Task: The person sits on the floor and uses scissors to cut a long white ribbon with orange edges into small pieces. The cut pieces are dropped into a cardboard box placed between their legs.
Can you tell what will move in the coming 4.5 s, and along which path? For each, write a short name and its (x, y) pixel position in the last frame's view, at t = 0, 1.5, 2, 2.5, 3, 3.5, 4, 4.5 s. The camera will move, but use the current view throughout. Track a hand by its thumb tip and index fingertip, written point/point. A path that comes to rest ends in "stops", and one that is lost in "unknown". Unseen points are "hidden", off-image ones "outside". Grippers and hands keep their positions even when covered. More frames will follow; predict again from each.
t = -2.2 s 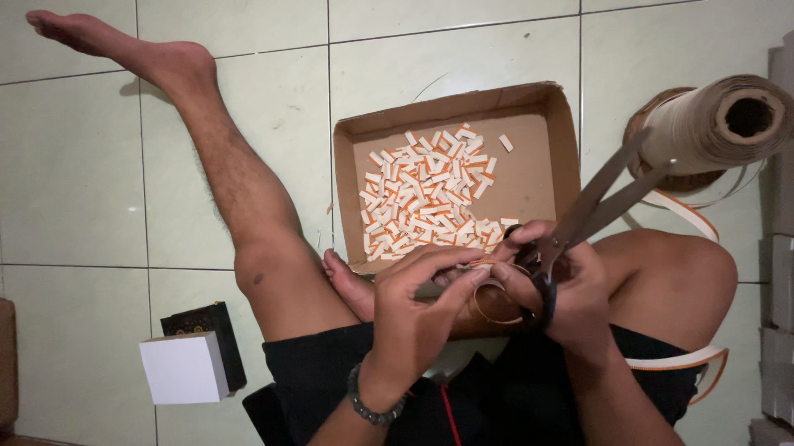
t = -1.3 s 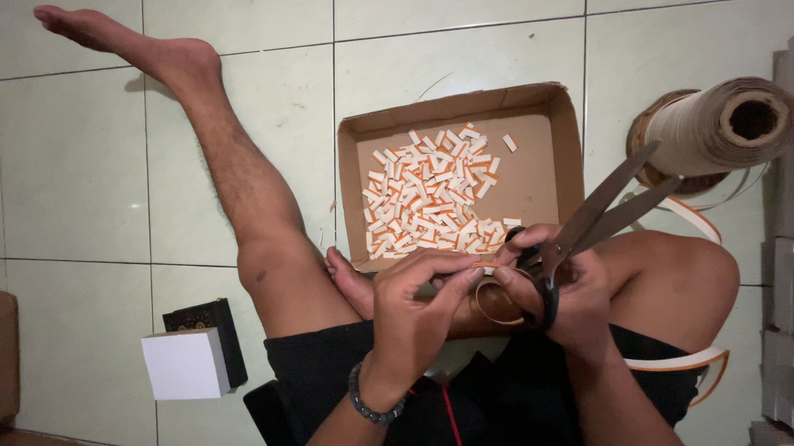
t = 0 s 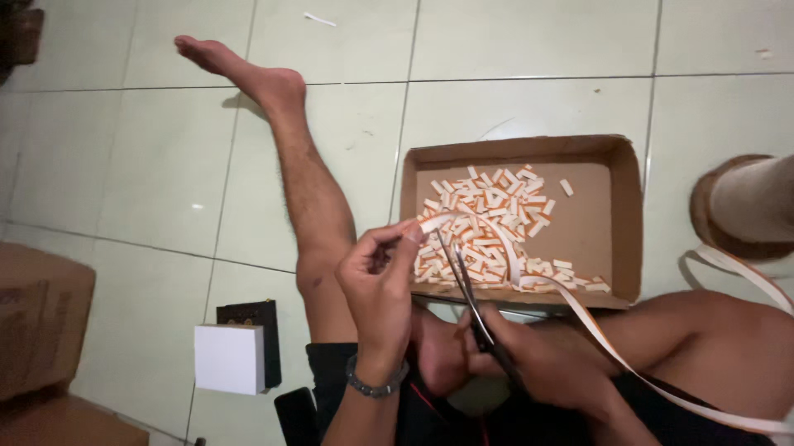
black-handled scissors: (471, 304) (502, 276) (503, 279) (500, 276) (499, 277) (575, 249) (589, 219) (580, 242)
long white ribbon with orange edges: (564, 295) (606, 323) (606, 324) (608, 325) (605, 323) (670, 359) (676, 367) (670, 367)
left hand: (413, 230)/(415, 225) (486, 265)/(489, 260) (489, 268)/(489, 261) (484, 262)/(487, 257) (485, 262)/(488, 257) (458, 251)/(466, 239) (447, 255)/(453, 246) (502, 268)/(504, 260)
right hand: (466, 363)/(461, 345) (480, 337)/(484, 312) (486, 340)/(485, 311) (486, 335)/(485, 310) (483, 325)/(485, 312) (532, 261)/(547, 246) (583, 247)/(601, 220) (546, 250)/(576, 230)

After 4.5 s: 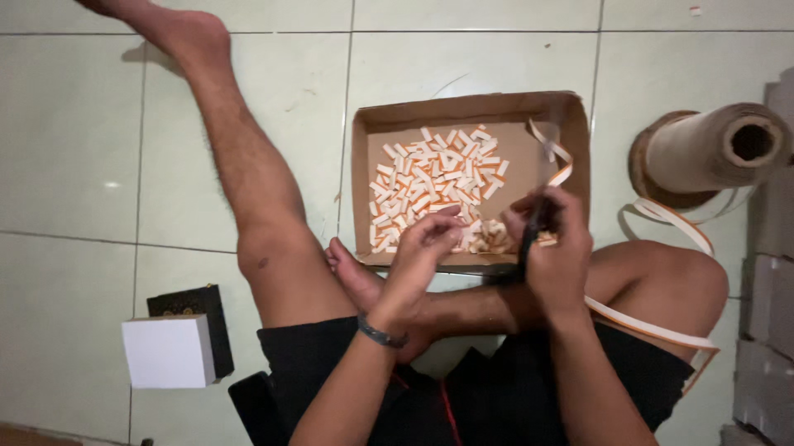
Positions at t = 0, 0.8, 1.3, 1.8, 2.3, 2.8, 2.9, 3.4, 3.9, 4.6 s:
black-handled scissors: (538, 204) (592, 188) (626, 196) (541, 211) (500, 235) (491, 248) (493, 257) outside (682, 396) (536, 390)
long white ribbon with orange edges: (620, 318) (518, 304) (509, 300) (517, 317) (500, 326) (466, 282) (464, 290) (493, 338) (485, 343) (454, 341)
left hand: (463, 234)/(464, 225) (518, 264)/(522, 260) (489, 315)/(492, 311) (463, 285)/(466, 281) (463, 276)/(463, 272) (400, 259)/(398, 252) (361, 249)/(357, 241) (224, 294)/(225, 290) (235, 302)/(238, 297) (226, 299)/(226, 292)
right hand: (506, 214)/(535, 192) (542, 204)/(552, 186) (624, 186)/(601, 183) (519, 258)/(512, 229) (475, 283)/(468, 246) (477, 310)/(457, 281) (482, 327)/(459, 293) (784, 375)/outside outside/(755, 382) (558, 432)/(569, 415)

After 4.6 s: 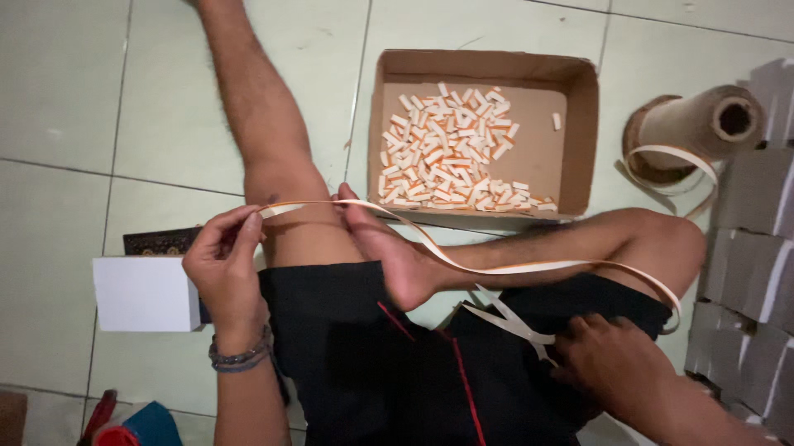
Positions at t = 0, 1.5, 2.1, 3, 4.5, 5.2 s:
long white ribbon with orange edges: (484, 271) (457, 265) (454, 264) (491, 265) (587, 237) (591, 232)
left hand: (254, 216)/(254, 209) (311, 219)/(309, 211) (314, 216)/(313, 210) (421, 190)/(424, 182) (573, 177)/(580, 173) (570, 184)/(575, 178)
right hand: (555, 371)/(564, 358) (473, 196)/(484, 131) (516, 163)/(496, 138) (444, 194)/(424, 171) (579, 189)/(577, 179) (586, 192)/(580, 175)

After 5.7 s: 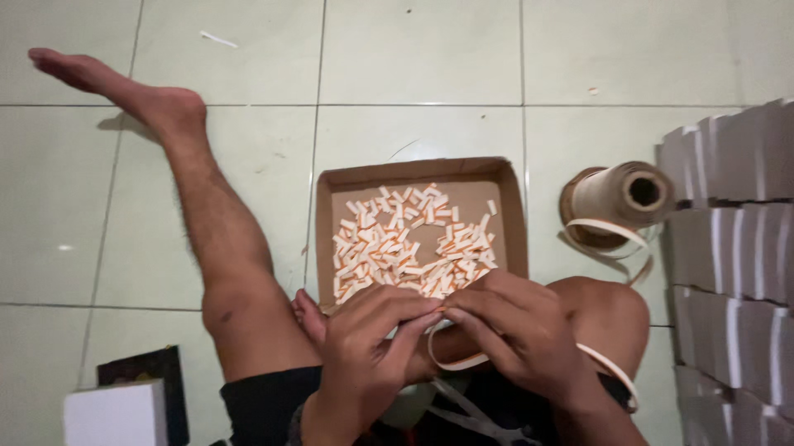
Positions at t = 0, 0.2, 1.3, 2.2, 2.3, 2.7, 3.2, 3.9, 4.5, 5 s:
black-handled scissors: (481, 424) (481, 424) outside (409, 303) (412, 299) (415, 296) (418, 296) (421, 298) (421, 296) (418, 289)
long white ribbon with orange edges: (462, 364) (455, 374) (428, 385) (452, 287) (457, 286) (463, 288) (465, 290) (468, 290) (467, 285) (435, 376)
left hand: (430, 312)/(436, 307) (421, 307)/(431, 309) (365, 286)/(369, 290) (382, 281)/(388, 285) (388, 282)/(392, 277) (390, 283)/(395, 278) (394, 287)/(397, 280) (402, 284)/(404, 279) (402, 281)/(406, 276) (401, 275)/(406, 268)
right hand: (454, 314)/(444, 304) (462, 322)/(467, 274) outside/(540, 444) (400, 355)/(403, 332) (399, 361)/(404, 329) (405, 358)/(401, 318) (406, 360)/(400, 309) (408, 360)/(402, 310) (408, 347)/(408, 312) (406, 327)/(406, 302)

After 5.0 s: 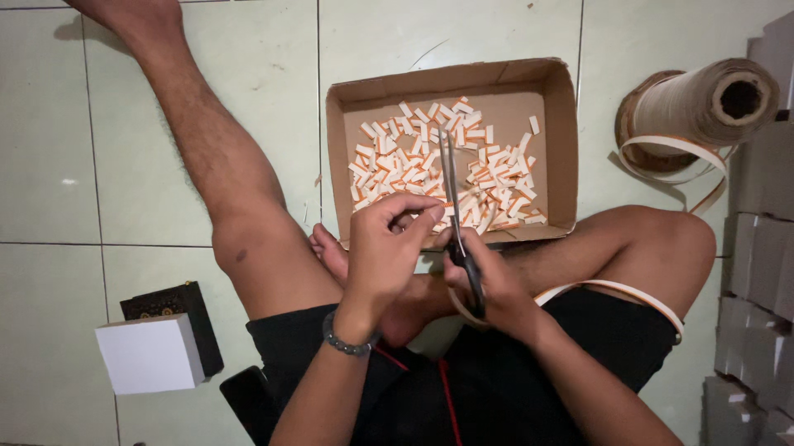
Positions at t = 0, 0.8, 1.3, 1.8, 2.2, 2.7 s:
black-handled scissors: (455, 225) (483, 148) (471, 175) (503, 156) (501, 170) (496, 194)
long white ribbon with orange edges: (478, 322) (453, 278) (450, 277) (480, 268) (487, 272) (501, 297)
left hand: (438, 210)/(443, 202) (406, 202)/(394, 172) (410, 205)/(412, 196) (402, 189)/(402, 183) (401, 188)/(401, 181) (397, 191)/(396, 168)
right hand: (441, 267)/(439, 239) (446, 186)/(466, 153) (442, 196)/(454, 168) (471, 189)/(470, 172) (470, 204)/(467, 186) (478, 240)/(473, 215)

